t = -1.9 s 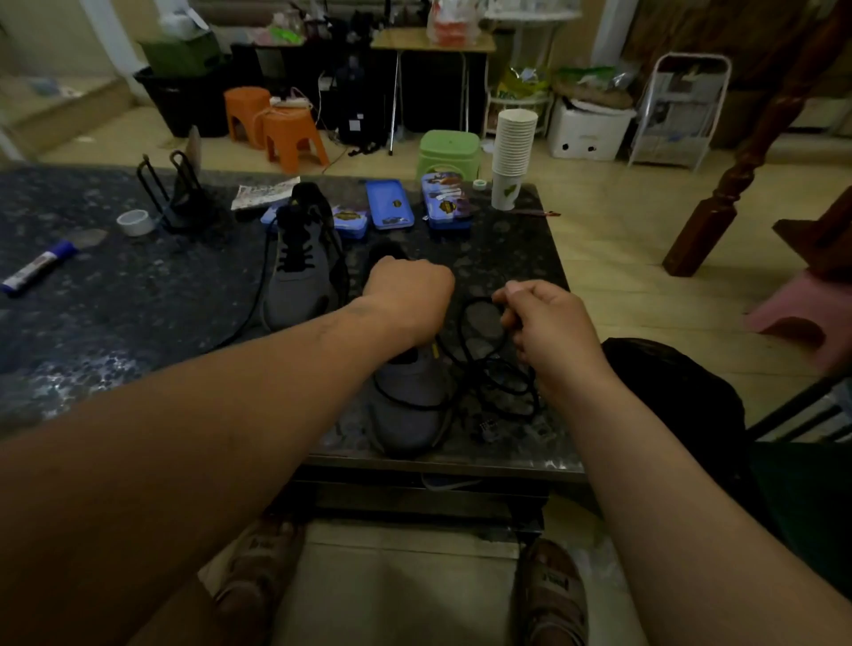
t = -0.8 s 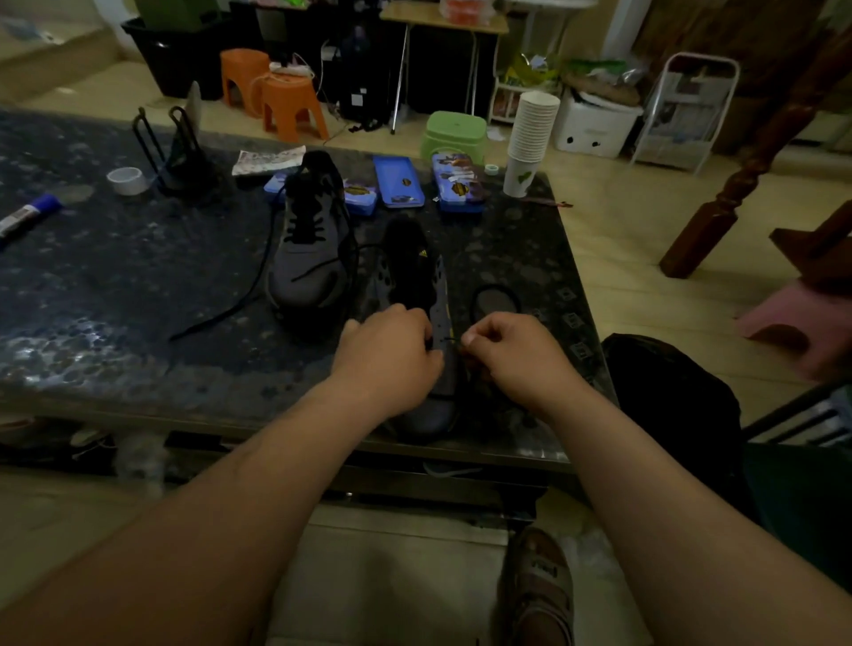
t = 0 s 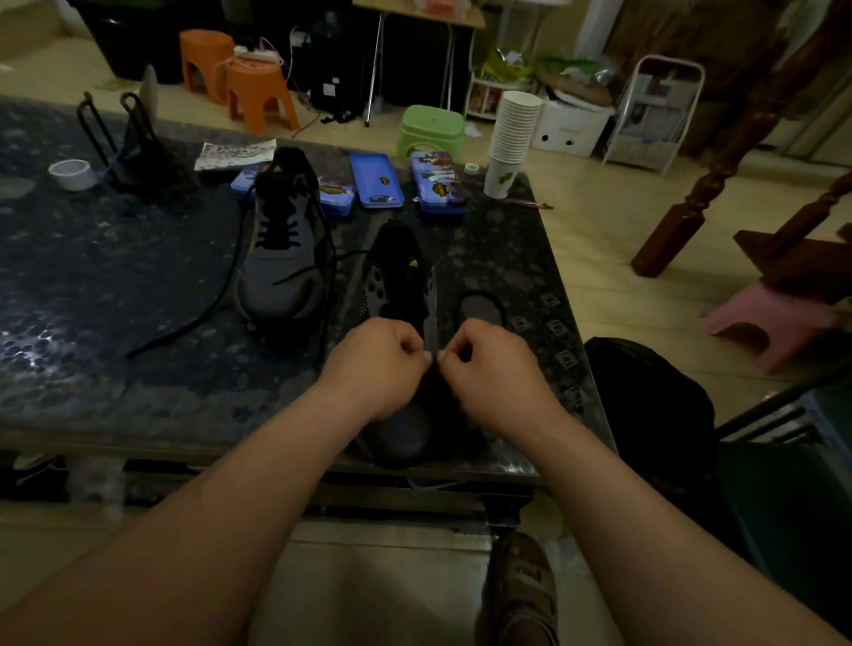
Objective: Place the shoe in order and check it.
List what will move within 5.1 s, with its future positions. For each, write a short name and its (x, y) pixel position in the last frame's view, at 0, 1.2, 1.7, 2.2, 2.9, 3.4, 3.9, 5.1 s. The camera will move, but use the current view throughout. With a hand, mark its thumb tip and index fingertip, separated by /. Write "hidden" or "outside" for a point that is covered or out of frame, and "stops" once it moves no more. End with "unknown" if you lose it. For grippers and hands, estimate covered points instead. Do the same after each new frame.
gray sneaker with yellow logo: (401, 320) (403, 337) (402, 341) (399, 343) (388, 348) stops
black shoelace: (466, 333) (448, 349) (468, 339) (488, 349) (460, 383) (405, 355) (449, 376) (448, 361)
left hand: (428, 352)/(417, 368) (409, 355)/(413, 370) (413, 343)/(406, 358) (302, 242)/(316, 246) (413, 328)/(399, 340) (332, 205)/(342, 227) (333, 231)/(343, 234) (364, 316)/(363, 318)
right hand: (441, 346)/(453, 359) (435, 356)/(436, 365) (401, 378)/(438, 357) (403, 379)/(435, 347) (443, 316)/(416, 309) (417, 341)/(408, 347) (393, 273)/(396, 258) (378, 236)/(390, 244)

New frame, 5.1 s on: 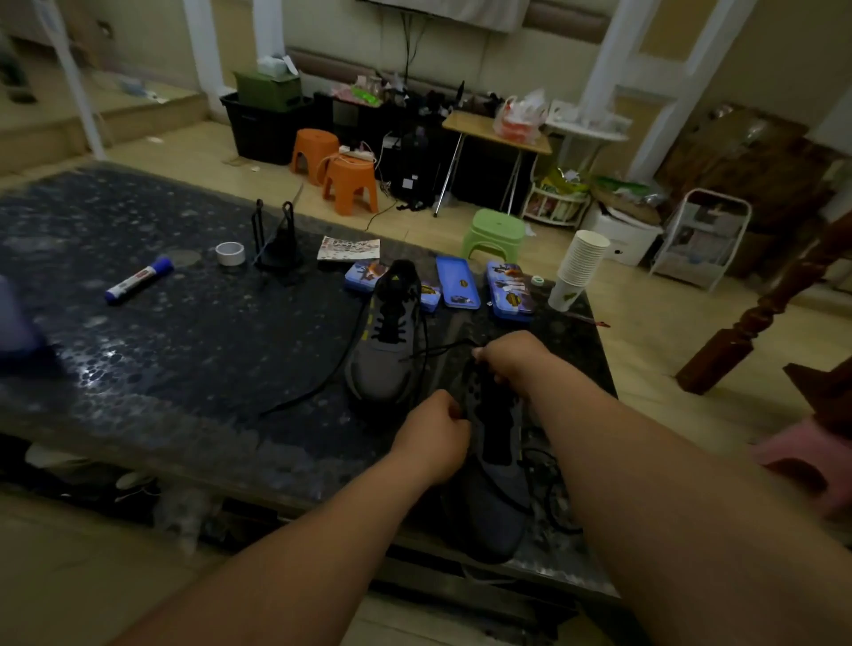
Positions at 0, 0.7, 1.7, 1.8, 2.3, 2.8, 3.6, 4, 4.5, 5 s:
black shoelace: (526, 466) (555, 470) (544, 481) (537, 479) (499, 408) (539, 473) (547, 476) (550, 482) (537, 480) (540, 463)
left hand: (461, 415)/(459, 416) (527, 316)/(536, 338) (560, 287)/(546, 320) (561, 289)/(554, 318) (554, 273)/(548, 308) (533, 263)/(503, 304) (547, 266)/(532, 293) (543, 268)/(534, 292) (541, 260)/(545, 271) (492, 467)/(472, 411)
right hand: (476, 349)/(481, 354) (551, 332)/(537, 336) (561, 320)/(529, 316) (507, 396)/(493, 385) (474, 405)/(479, 420) (523, 292)/(509, 322) (519, 304)/(506, 319) (531, 300)/(520, 313) (487, 324)/(488, 352) (523, 306)/(512, 342)

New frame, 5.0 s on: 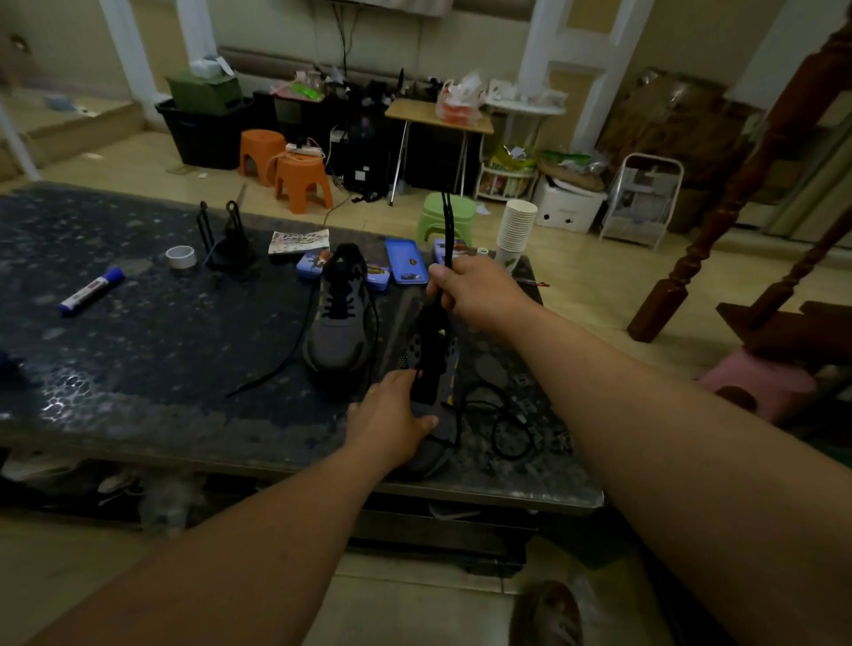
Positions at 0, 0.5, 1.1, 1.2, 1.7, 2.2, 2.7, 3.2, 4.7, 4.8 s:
black shoelace: (466, 393) (470, 388) (472, 384) (475, 381) (470, 377) (467, 390) (464, 387) (440, 347) (446, 378) (446, 374)
left hand: (437, 409)/(416, 366) (436, 412)/(413, 370) (462, 417)/(402, 386) (445, 415)/(395, 379) (452, 418)/(398, 386) (449, 424)/(401, 392) (443, 275)/(439, 273) (458, 250)/(458, 274) (436, 420)/(411, 388) (430, 362)/(410, 338)
right hand: (437, 264)/(433, 296) (466, 252)/(457, 281) (447, 252)/(440, 281) (446, 251)/(438, 281) (468, 225)/(459, 253) (474, 198)/(465, 224) (449, 196)/(444, 225) (437, 348)/(427, 355) (450, 245)/(446, 265) (444, 244)/(439, 268)

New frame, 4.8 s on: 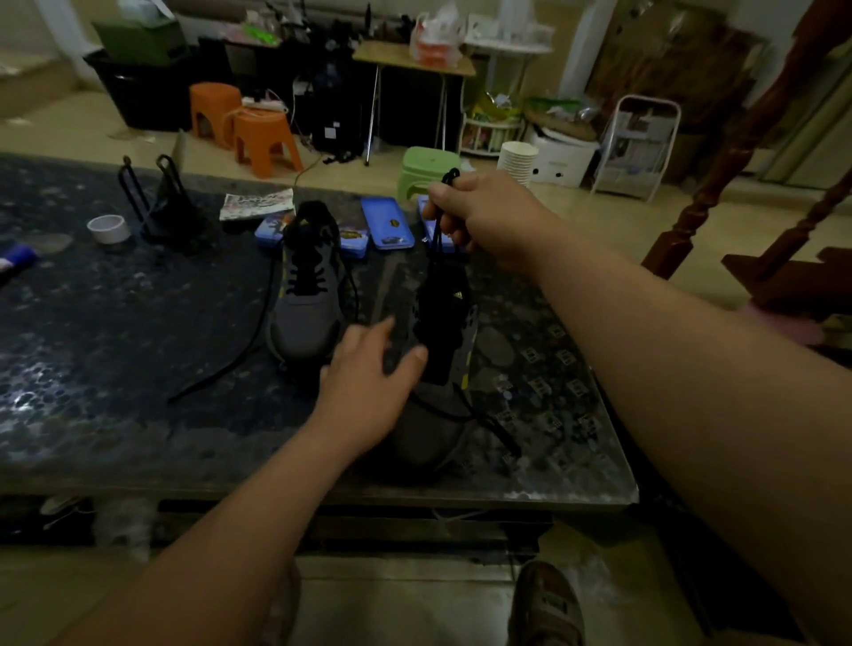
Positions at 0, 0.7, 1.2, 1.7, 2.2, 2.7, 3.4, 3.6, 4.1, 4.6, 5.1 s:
black shoelace: (446, 360) (424, 337) (430, 355) (431, 263) (429, 271) (433, 347) (436, 363) (441, 358) (443, 358) (452, 338) (438, 347)
left hand: (424, 346)/(397, 316) (429, 279)/(441, 299) (437, 427)/(403, 374) (440, 439)/(402, 389) (444, 320)/(442, 336) (444, 318)/(438, 337) (434, 374)/(425, 369) (431, 364)/(422, 359) (439, 363)/(431, 358) (442, 340)/(430, 338) (431, 334)/(422, 329)
right hand: (435, 189)/(430, 222) (422, 351)/(423, 365) (422, 312)/(424, 337) (444, 213)/(436, 236) (426, 216)/(420, 242) (437, 363)/(440, 372) (449, 368)/(454, 374) (457, 360)/(458, 357) (457, 359)/(457, 357) (466, 342)/(470, 345) (478, 338)/(488, 316)

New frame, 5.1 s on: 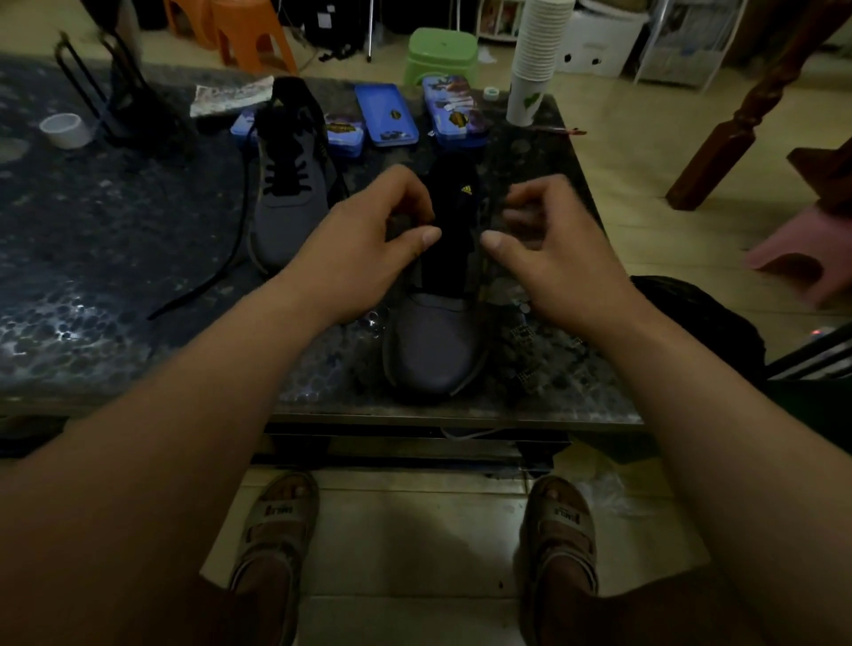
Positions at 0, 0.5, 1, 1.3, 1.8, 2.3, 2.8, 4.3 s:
black shoelace: (439, 246) (431, 294) (444, 299) (449, 272) (445, 275) (442, 280) (450, 263) (383, 270)
left hand: (431, 230)/(419, 224) (423, 308)/(418, 293) (423, 299)/(420, 298) (439, 266)/(433, 248) (439, 272)/(426, 281) (431, 271)/(426, 270) (438, 257)/(434, 261) (402, 312)/(400, 332)
right hand: (489, 234)/(502, 207) (443, 296)/(450, 287) (463, 301)/(461, 296) (470, 263)/(470, 248) (456, 265)/(467, 255) (449, 272)/(450, 273) (460, 261)/(460, 265) (386, 232)/(362, 263)

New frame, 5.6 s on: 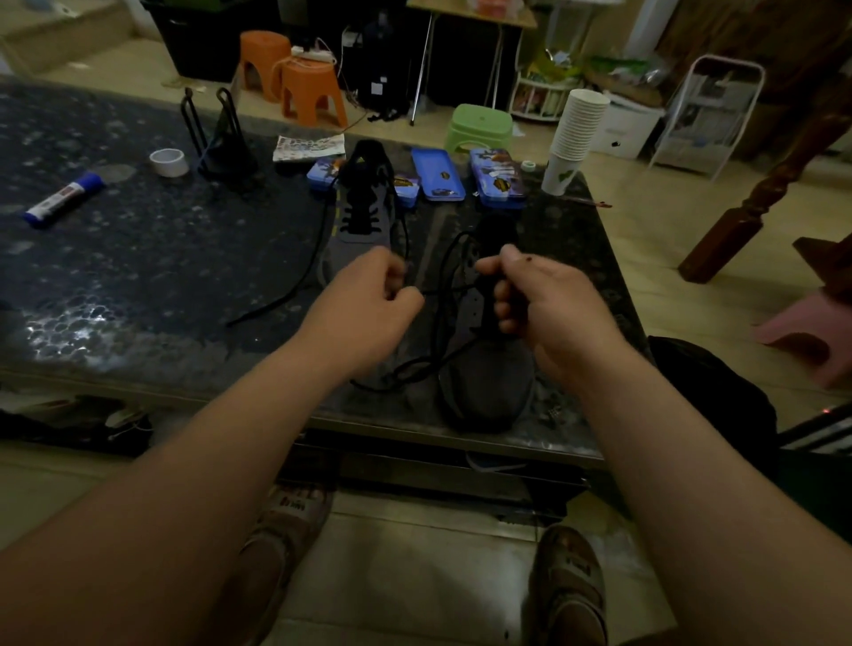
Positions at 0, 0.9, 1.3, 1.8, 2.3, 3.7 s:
black shoelace: (433, 333) (456, 329) (460, 344) (464, 338) (464, 334) (463, 313)
left hand: (412, 285)/(410, 287) (461, 296)/(463, 317) (450, 312)/(458, 327) (459, 310)/(458, 319) (463, 300)/(459, 309) (475, 316)/(458, 311)
right hand: (509, 251)/(480, 272) (482, 278)/(484, 295) (495, 318)/(480, 313) (486, 315)/(474, 311) (483, 314)/(471, 312) (476, 305)/(473, 313)

